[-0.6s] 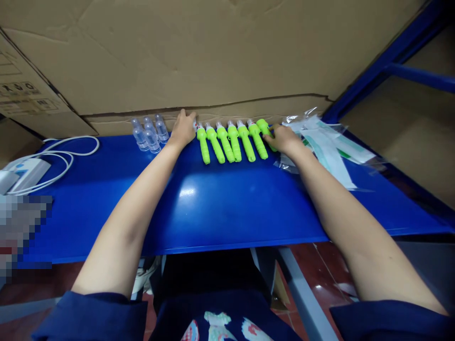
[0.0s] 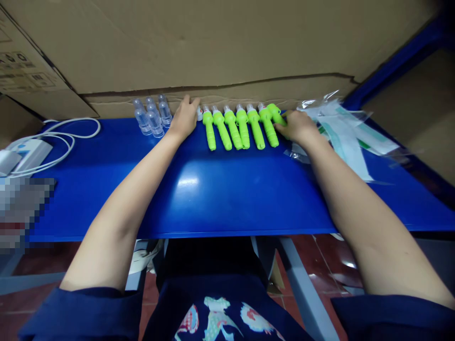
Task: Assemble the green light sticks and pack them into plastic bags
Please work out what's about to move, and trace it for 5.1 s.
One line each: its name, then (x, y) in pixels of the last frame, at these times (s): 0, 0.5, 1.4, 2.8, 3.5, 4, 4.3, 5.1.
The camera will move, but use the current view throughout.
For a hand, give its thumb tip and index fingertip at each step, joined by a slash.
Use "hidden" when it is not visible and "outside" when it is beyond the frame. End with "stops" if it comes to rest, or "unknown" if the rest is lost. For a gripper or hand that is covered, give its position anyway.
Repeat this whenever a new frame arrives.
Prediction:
green light stick handle: (278, 117) (277, 115) (236, 126) (234, 129) (229, 143) (236, 146) (247, 140) (250, 138)
white LED insert with red button: (199, 114) (201, 120) (204, 127) (204, 130) (203, 131) (210, 124) (223, 112) (229, 110)
left hand: (195, 115)/(202, 106) (201, 125)/(199, 117) (205, 132)/(202, 121) (210, 135)/(206, 126) (211, 141)/(206, 124) (207, 151)/(199, 108) (142, 160)/(125, 135) (160, 154)/(144, 130)
right hand: (275, 126)/(280, 121) (275, 127)/(281, 122) (243, 132)/(234, 124) (240, 134)/(230, 127) (225, 153)/(222, 136) (224, 152)/(217, 127) (235, 141)/(230, 115) (237, 138)/(236, 114)

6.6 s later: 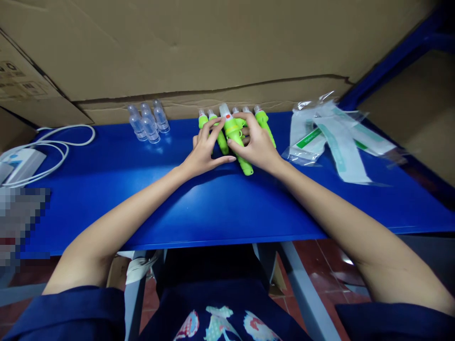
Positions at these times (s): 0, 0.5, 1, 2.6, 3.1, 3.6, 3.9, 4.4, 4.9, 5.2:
green light stick handle: (238, 146) (241, 148) (283, 123) (276, 130) (281, 130) stops
white LED insert with red button: (225, 112) (227, 113) (281, 90) (266, 108) (273, 109) stops
left hand: (237, 164)/(229, 119) (230, 156)/(230, 121) (222, 148)/(224, 130) (224, 149)/(226, 135) (224, 148)/(226, 135) (223, 148)/(225, 134) (223, 148)/(226, 135) (224, 148)/(225, 135) (192, 107)/(188, 91) (145, 81)/(143, 65)
right hand: (225, 139)/(229, 115) (225, 135)/(229, 115) (272, 110)/(280, 95) (269, 117)/(270, 113) (284, 112)/(288, 109) (288, 139)/(322, 107) (317, 138)/(340, 99) (311, 112)/(327, 85) (234, 138)/(226, 125) (215, 127)/(212, 121)

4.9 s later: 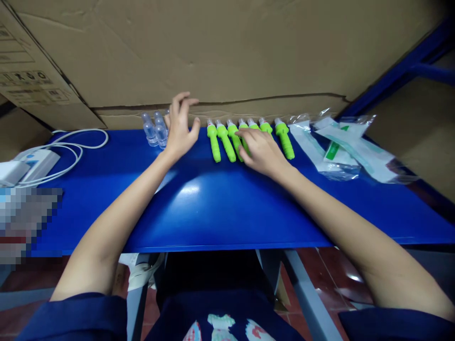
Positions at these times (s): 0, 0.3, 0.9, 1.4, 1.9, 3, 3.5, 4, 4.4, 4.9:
green light stick with white tip: (214, 142) (214, 142) (217, 148) (213, 158) (212, 162) (212, 162) (212, 163) (212, 163) (238, 111) (232, 127)
clear plastic dome cap: (162, 135) (162, 135) (162, 135) (162, 135) (162, 135) (166, 142) (167, 143) (168, 142) (167, 142) (185, 114)
left hand: (203, 117)/(200, 102) (162, 92)/(161, 78) (147, 72)/(156, 65) (162, 122)/(158, 115) (162, 136)/(162, 128) (168, 149)/(165, 140) (169, 151)/(169, 142) (175, 157)/(170, 143) (170, 152)/(170, 144) (202, 125)/(194, 113)
right hand: (241, 146)/(233, 134) (223, 136)/(220, 130) (210, 131)/(210, 126) (201, 141)/(207, 134) (200, 150)/(206, 141) (200, 149)/(203, 139) (200, 150)/(204, 140) (198, 149)/(201, 140) (219, 101)/(220, 91) (222, 130)/(214, 119)

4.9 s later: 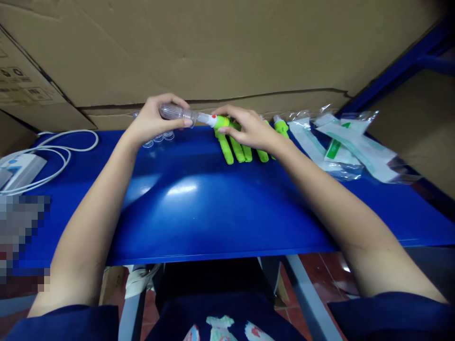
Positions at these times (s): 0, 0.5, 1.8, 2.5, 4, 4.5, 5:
green light stick with white tip: (229, 126) (224, 128) (216, 125) (220, 132) (208, 128) (204, 122) (222, 137)
clear plastic dome cap: (178, 114) (185, 115) (180, 114) (186, 128) hidden (174, 119) (194, 135)
left hand: (197, 126)/(189, 112) (204, 129)/(198, 111) (204, 130)/(196, 110) (205, 147)/(197, 127) unknown
right hand: (219, 129)/(210, 118) (208, 135)/(204, 119) (207, 132)/(213, 134) (215, 139)/(216, 135) (214, 128)/(218, 139) (214, 131)/(215, 120) (218, 136)/(230, 151)

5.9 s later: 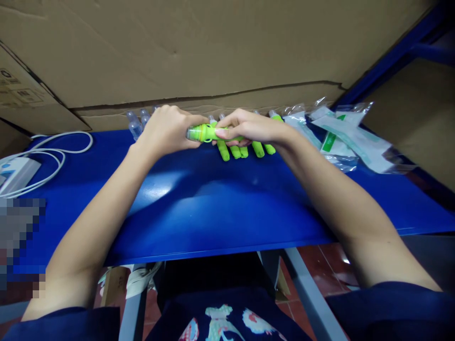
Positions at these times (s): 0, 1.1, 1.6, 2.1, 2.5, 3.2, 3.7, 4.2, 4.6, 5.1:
green light stick with white tip: (215, 134) (228, 141) (213, 130) (212, 142) (212, 137) (200, 150) (200, 153) (199, 156) (198, 157) (195, 152)
clear plastic dome cap: (190, 134) (204, 142) (187, 130) (189, 139) (185, 125) (189, 109) (194, 113) (195, 121) (198, 125) (190, 124)
left hand: (198, 140)/(208, 128) (205, 144)/(208, 134) (195, 142)/(191, 134) (190, 152)/(193, 145) (195, 141)/(198, 116) (195, 110)/(194, 94) (197, 120)/(196, 103) (194, 128)/(195, 111) (201, 149)/(203, 114) (196, 140)/(196, 125)
right hand: (211, 137)/(216, 146) (222, 162)/(239, 155) (214, 140)/(221, 136) (212, 153)/(224, 152) (203, 154)/(224, 153) (196, 150)/(195, 154) (198, 152)/(192, 154) (197, 153)/(198, 155) (193, 156)/(196, 157) (188, 180)/(192, 141)

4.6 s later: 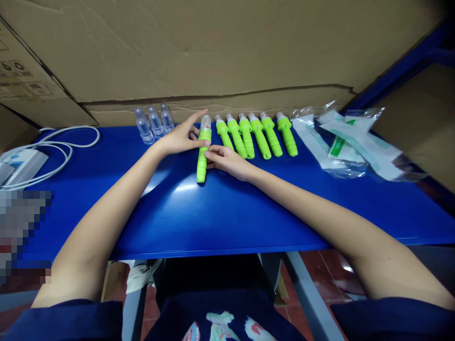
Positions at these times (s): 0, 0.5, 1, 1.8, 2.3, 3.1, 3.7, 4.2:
green light stick with white tip: (203, 155) (201, 151) (185, 144) (191, 142) (192, 141) (184, 141) stops
clear plastic dome cap: (205, 123) (197, 122) (205, 127) (190, 120) (190, 118) (180, 119) stops
left hand: (208, 147)/(210, 113) (203, 138)/(203, 123) (197, 137)/(196, 125) (188, 134)/(189, 126) (195, 141)/(186, 149) (186, 142)/(180, 148) (184, 142)/(178, 148) (187, 145)/(176, 148)
right hand: (199, 155)/(202, 155) (193, 178)/(198, 139) (196, 174)/(188, 158) (197, 172)/(186, 159) (195, 173)/(187, 156) (196, 174)/(187, 157) (195, 174)/(189, 160) (195, 174)/(189, 161)

